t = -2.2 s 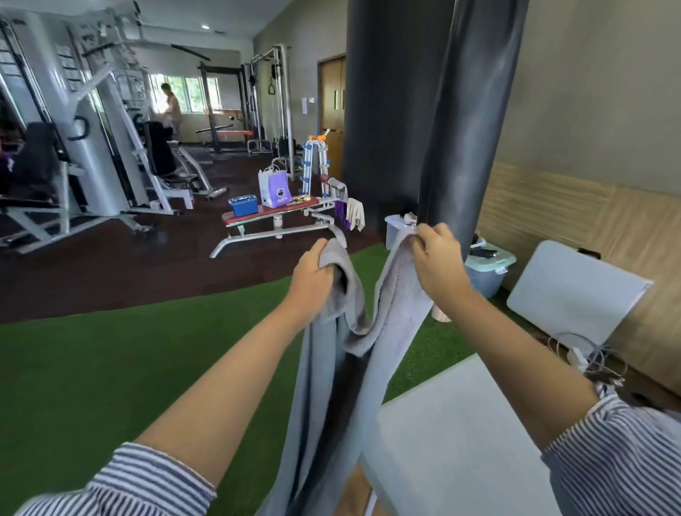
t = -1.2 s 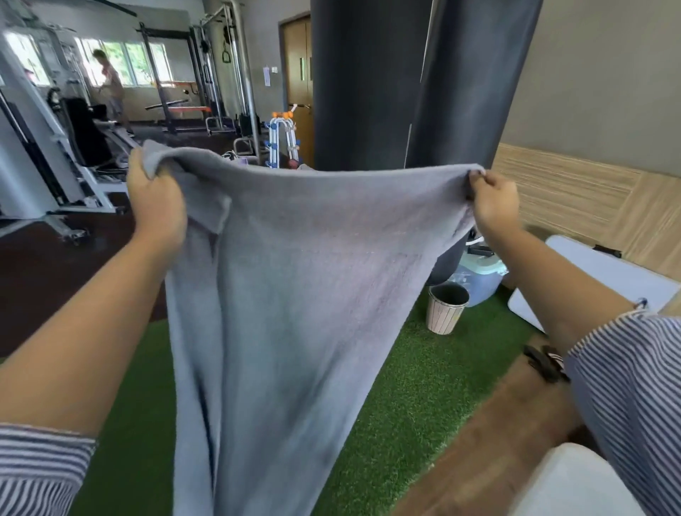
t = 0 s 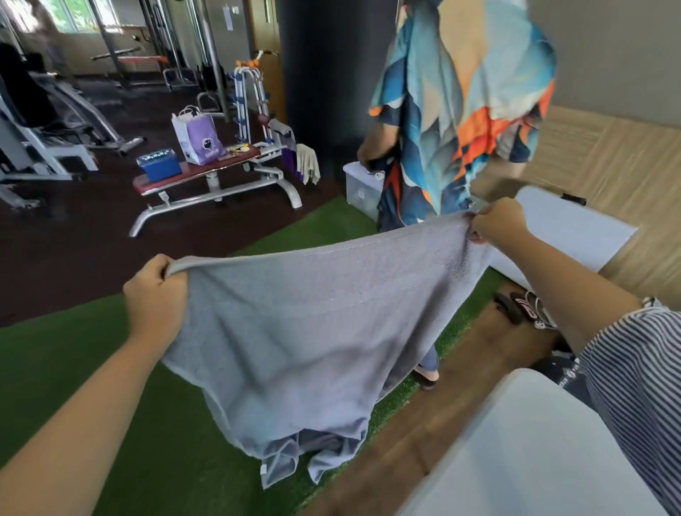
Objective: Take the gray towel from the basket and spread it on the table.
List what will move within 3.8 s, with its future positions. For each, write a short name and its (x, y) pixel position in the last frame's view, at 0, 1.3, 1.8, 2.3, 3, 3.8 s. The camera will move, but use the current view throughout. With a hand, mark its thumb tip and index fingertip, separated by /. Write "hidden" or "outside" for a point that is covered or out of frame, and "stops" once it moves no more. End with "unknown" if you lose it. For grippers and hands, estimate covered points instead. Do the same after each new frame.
gray towel: (314, 335) outside outside hidden hidden hidden
left hand: (171, 271)/(176, 284) outside unknown
right hand: (468, 223)/(469, 236) outside outside outside unknown

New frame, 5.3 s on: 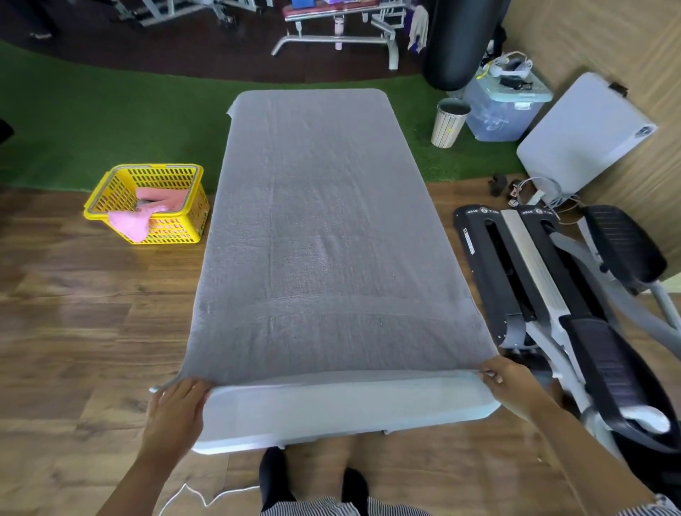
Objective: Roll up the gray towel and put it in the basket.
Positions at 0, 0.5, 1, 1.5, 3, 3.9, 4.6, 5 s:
left hand: (200, 394)/(207, 391) (195, 410)/(201, 411) (202, 407)/(207, 399) (190, 421)/(207, 405) (181, 427)/(209, 393) (188, 401)/(197, 387) (167, 419)/(188, 385) (193, 401)/(205, 385)
right hand: (485, 377)/(480, 375) (483, 389)/(493, 397) (485, 394)/(482, 387) (498, 404)/(483, 392) (482, 388)/(474, 373) (488, 394)/(480, 380) (481, 386)/(474, 372) (495, 390)/(486, 373)

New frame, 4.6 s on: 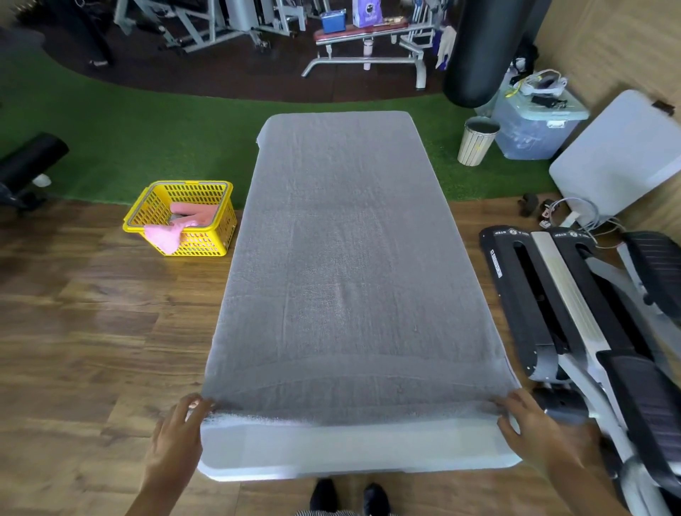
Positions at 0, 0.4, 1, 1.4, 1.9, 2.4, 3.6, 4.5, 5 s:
left hand: (184, 440)/(206, 407) (210, 425)/(221, 407) (198, 440)/(217, 412) (222, 422)/(227, 414) (197, 424)/(209, 406) (196, 430)/(211, 409) (307, 418)/(324, 403) (300, 426)/(332, 401) (292, 419)/(308, 402)
right hand: (507, 430)/(499, 414) (523, 436)/(513, 417) (519, 433)/(514, 421) (520, 440)/(513, 422) (528, 434)/(517, 426) (523, 435)/(520, 427) (518, 432)/(510, 423) (516, 414)/(513, 413) (475, 421)/(468, 404)

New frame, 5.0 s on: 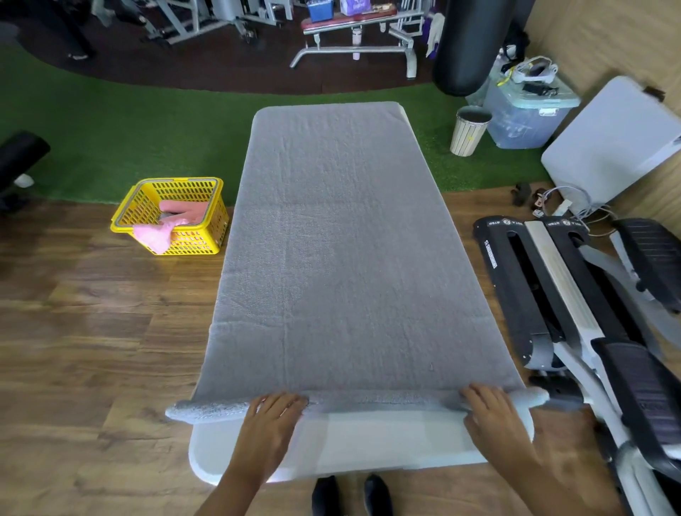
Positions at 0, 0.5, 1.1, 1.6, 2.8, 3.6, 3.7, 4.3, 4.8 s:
gray towel: (343, 266) (345, 269) (338, 271) (334, 270) (332, 276) (335, 274) (339, 273) stops
left hand: (290, 421)/(306, 403) (210, 417)/(218, 405) (212, 413)/(219, 406) (179, 401)/(191, 410) (181, 420)/(182, 415) (193, 429)/(204, 414) (194, 427)/(206, 410) (196, 418)/(203, 413) (203, 425)/(210, 418)
right hand: (475, 416)/(467, 399) (484, 405)/(479, 396) (277, 426)/(276, 409) (267, 434)/(259, 423) (249, 414)/(264, 414) (380, 398)/(365, 387) (429, 401)/(408, 383) (517, 428)/(507, 420) (521, 413)/(521, 407)

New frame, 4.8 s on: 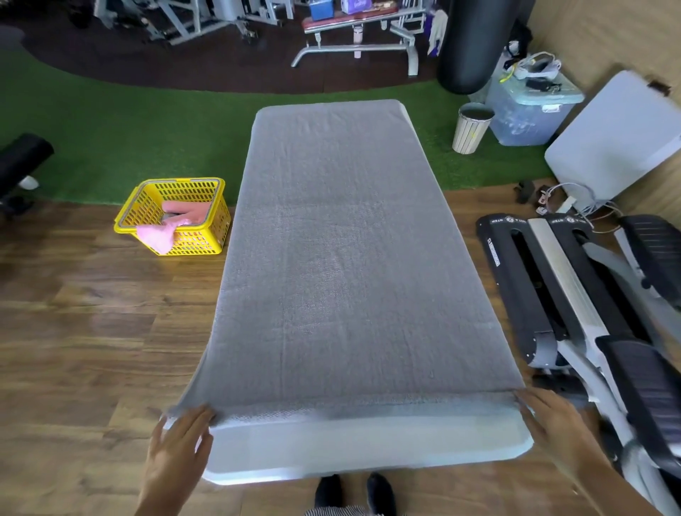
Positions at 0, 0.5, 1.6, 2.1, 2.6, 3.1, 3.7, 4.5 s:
left hand: (205, 425)/(212, 418) (220, 422)/(237, 403) (192, 434)/(217, 406) (212, 425)/(230, 407) (216, 415)/(224, 404) (195, 434)/(221, 407) (213, 417)/(228, 399) (230, 417)/(235, 404)
right hand: (523, 412)/(523, 406) (556, 434)/(550, 426) (526, 426)/(524, 422) (525, 434)/(510, 408) (522, 414)/(506, 393) (513, 406)/(515, 414) (508, 418)/(495, 399) (498, 404)/(490, 390)

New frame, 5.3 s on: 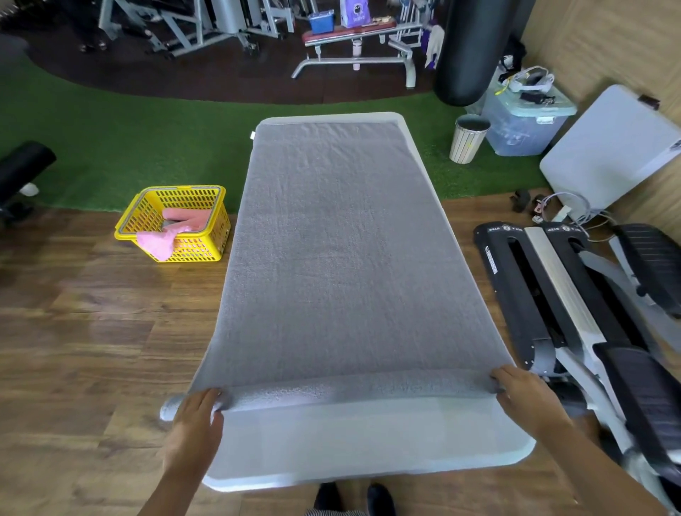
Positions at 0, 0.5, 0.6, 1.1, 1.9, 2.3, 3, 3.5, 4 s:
gray towel: (345, 272) (348, 287) (346, 287) (348, 288) (344, 287) (347, 291) (347, 295) (346, 289) (346, 297)
left hand: (213, 418)/(217, 399) (212, 426)/(217, 410) (215, 423)/(217, 410) (233, 429)/(239, 409) (218, 423)/(224, 411) (214, 421)/(218, 408) (221, 430)/(229, 414) (224, 430)/(224, 407) (228, 424)/(229, 412)
right hand: (515, 408)/(502, 394) (511, 417)/(504, 408) (517, 423)/(506, 406) (538, 416)/(527, 401) (520, 430)/(511, 413) (523, 416)/(515, 404) (523, 410)/(510, 398) (512, 417)/(498, 390) (515, 414)/(496, 399)

